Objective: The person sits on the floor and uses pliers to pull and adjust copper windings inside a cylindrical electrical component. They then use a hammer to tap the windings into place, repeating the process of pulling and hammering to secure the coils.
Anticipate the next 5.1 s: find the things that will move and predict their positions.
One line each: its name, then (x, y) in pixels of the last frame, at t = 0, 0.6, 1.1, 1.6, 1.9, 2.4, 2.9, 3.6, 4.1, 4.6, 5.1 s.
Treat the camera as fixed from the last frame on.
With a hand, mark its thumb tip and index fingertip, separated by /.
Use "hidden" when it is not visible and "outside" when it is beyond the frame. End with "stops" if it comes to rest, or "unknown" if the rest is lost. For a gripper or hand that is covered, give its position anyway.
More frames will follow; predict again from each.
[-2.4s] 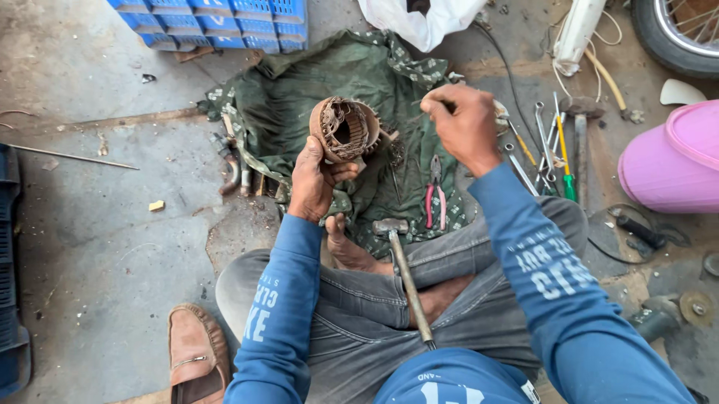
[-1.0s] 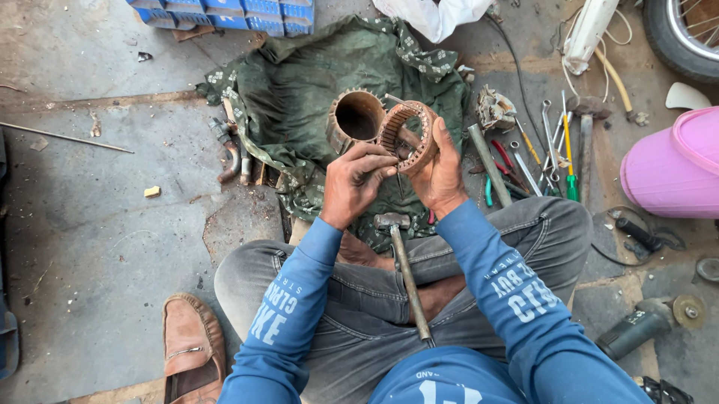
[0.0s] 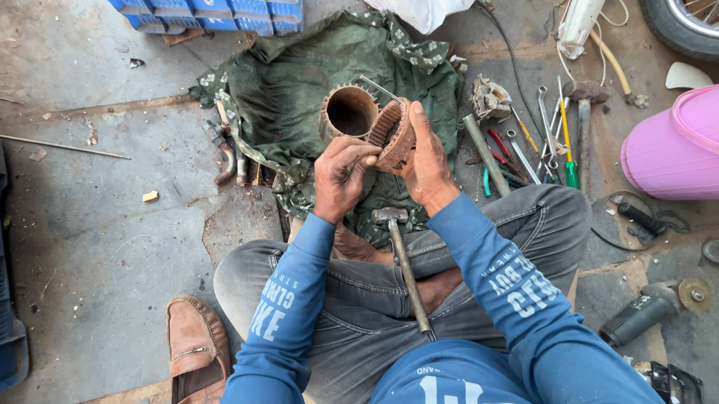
ring-shaped motor stator with copper windings: (392, 136) (396, 140) (370, 132) (353, 130) (353, 131) (359, 133) (358, 134) (346, 118) (345, 118) (344, 118) (360, 129)
left hand: (376, 156)/(376, 148) (355, 139)/(362, 139) (351, 137)/(363, 135) (326, 137)/(343, 130) (324, 137)/(342, 129) (336, 135)/(350, 136) (331, 136)/(347, 135) (334, 122)/(341, 128) (334, 124)/(339, 125) (330, 121)/(336, 124) (359, 130)/(358, 130)
right hand: (424, 108)/(391, 108) (418, 108)/(398, 113) (387, 103)/(365, 116) (362, 153)/(372, 149) (364, 153)/(370, 152) (360, 150)/(366, 148) (366, 148)/(364, 148) (355, 132)/(357, 126) (361, 133)/(365, 134) (365, 132)/(374, 135) (375, 105)/(377, 99)

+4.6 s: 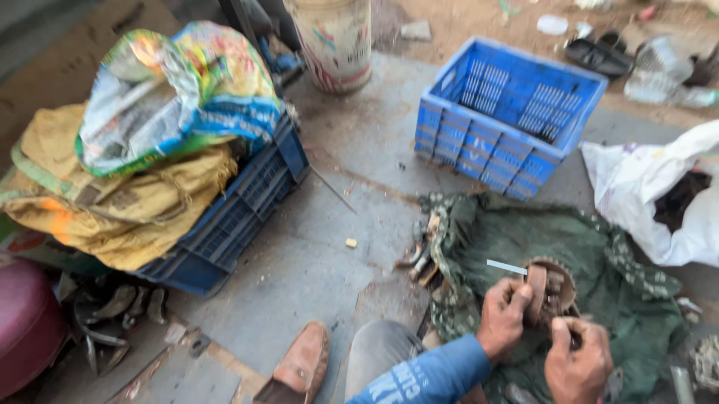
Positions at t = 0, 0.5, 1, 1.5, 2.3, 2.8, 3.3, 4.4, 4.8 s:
ring-shaped motor stator with copper windings: (543, 294) (553, 312) (560, 330) (581, 333) (562, 281) stops
thin metal punch pin: hidden hidden hidden hidden (529, 287) (538, 293) (533, 291) (552, 300) (554, 303)
left hand: (528, 288)/(531, 294) (554, 313)/(550, 312) (553, 332)/(562, 328) (555, 324)/(565, 317) (523, 275)/(530, 287) (528, 280)/(531, 293) (521, 278)/(525, 291) (546, 300)/(546, 294) (548, 301)/(557, 296)
right hand: (558, 318)/(565, 326) (581, 302)/(583, 298) (569, 301)/(588, 312) (594, 322)/(597, 307) (590, 266)/(580, 263) (593, 267)/(587, 256) (586, 270)/(582, 260) (579, 355)/(585, 348) outside

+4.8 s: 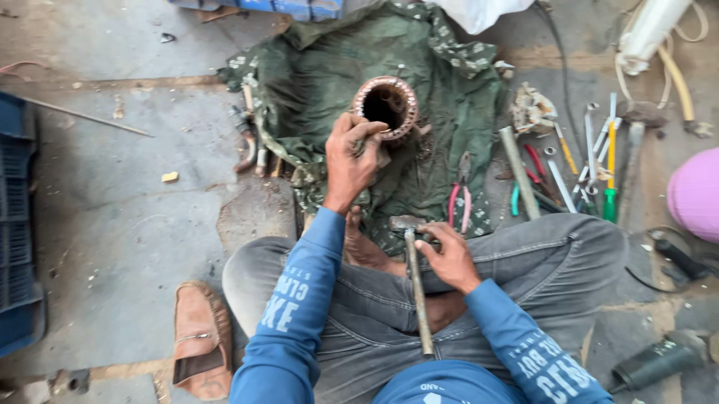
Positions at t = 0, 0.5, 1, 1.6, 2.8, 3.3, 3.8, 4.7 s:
small sledge hammer with metal handle: (417, 281) (415, 278) (416, 277) (416, 276) (417, 278) (422, 274) (439, 281) (448, 229)
right hand: (417, 240)/(420, 226) (415, 229)/(417, 214) (416, 232)/(418, 219) (404, 256)/(423, 246) (399, 259)/(419, 250) (404, 254)/(418, 254) (419, 259)/(428, 259) (427, 216)/(433, 208)

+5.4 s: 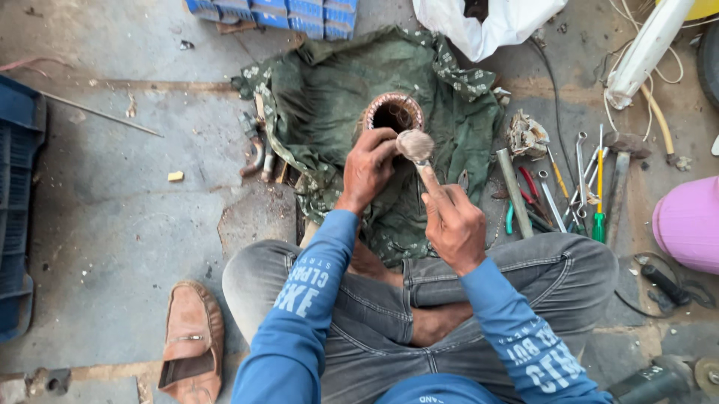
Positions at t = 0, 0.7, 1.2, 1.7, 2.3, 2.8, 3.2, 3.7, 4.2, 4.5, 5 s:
small sledge hammer with metal handle: (440, 204) (439, 204) (456, 216) (432, 293) (429, 291) (429, 290) (429, 290) (430, 292) (430, 293) (434, 286) (444, 200)
thin metal punch pin: hidden hidden (394, 136) (390, 137) (396, 150) (391, 152) (390, 151) (385, 135) (388, 138) (391, 140) hidden
left hand: (396, 150)/(399, 141) (394, 151)/(397, 141) (391, 141)/(393, 133) (393, 142)/(391, 133) (396, 156)/(395, 148) (388, 157)/(389, 151) (388, 156)/(386, 150) (385, 142)/(386, 133) (391, 144)/(388, 136) (392, 145)/(390, 139) (393, 148)/(394, 138)
right hand: (427, 196)/(425, 169) (424, 193)/(424, 164) (441, 206)/(450, 178) (419, 271)/(418, 250) (415, 270)/(413, 251) (416, 270)/(415, 250) (416, 269)/(414, 251) (415, 270)/(413, 251) (416, 270)/(414, 252) (420, 265)/(420, 242) (427, 190)/(432, 155)

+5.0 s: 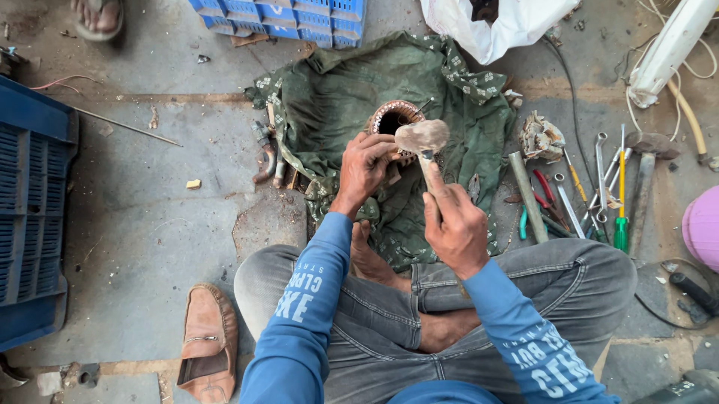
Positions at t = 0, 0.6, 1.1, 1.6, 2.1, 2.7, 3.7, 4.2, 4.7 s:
ring-shaped motor stator with copper windings: (398, 130) (397, 128) (397, 128) (396, 130) (396, 129) (396, 131) (396, 123) (396, 124) (398, 113)
left hand: (396, 154)/(396, 145) (391, 155)/(395, 146) (394, 155)/(394, 146) (377, 156)/(375, 122) (371, 153)/(372, 120) (381, 158)/(386, 134) (387, 145)/(390, 140) (395, 141)/(395, 134) (377, 134)/(385, 125)
right hand: (427, 197)/(431, 163) (428, 197)/(430, 166) (422, 200)/(424, 169) (418, 194)/(418, 163) (416, 198)/(417, 170) (428, 209)/(431, 180) unknown

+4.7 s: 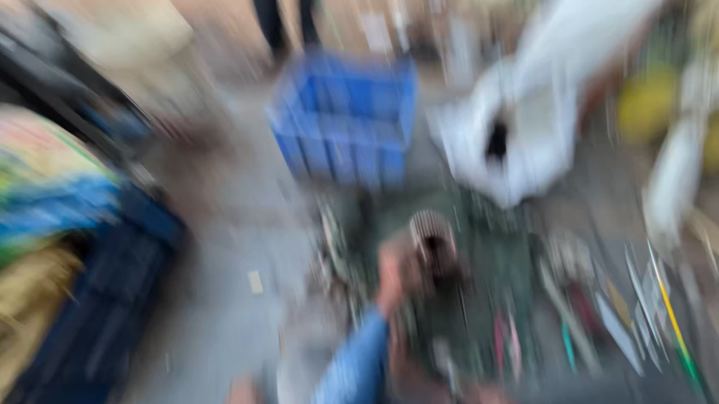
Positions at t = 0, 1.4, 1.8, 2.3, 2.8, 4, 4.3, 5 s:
small sledge hammer with metal handle: hidden outside outside outside (490, 359) (462, 310) stops
left hand: (415, 253)/(421, 246) (430, 263)/(428, 260) (428, 263)/(427, 258) (430, 264)/(429, 259) (431, 267)/(429, 260) (422, 267)/(425, 261) (423, 268)/(425, 260) (423, 270)/(412, 241)
right hand: (462, 393)/(451, 366) outside/(458, 390) outside/(458, 392) outside/(459, 393) (474, 352)/(475, 319) (450, 305)/(448, 276) (453, 303)/(453, 277) (454, 299)/(453, 274)

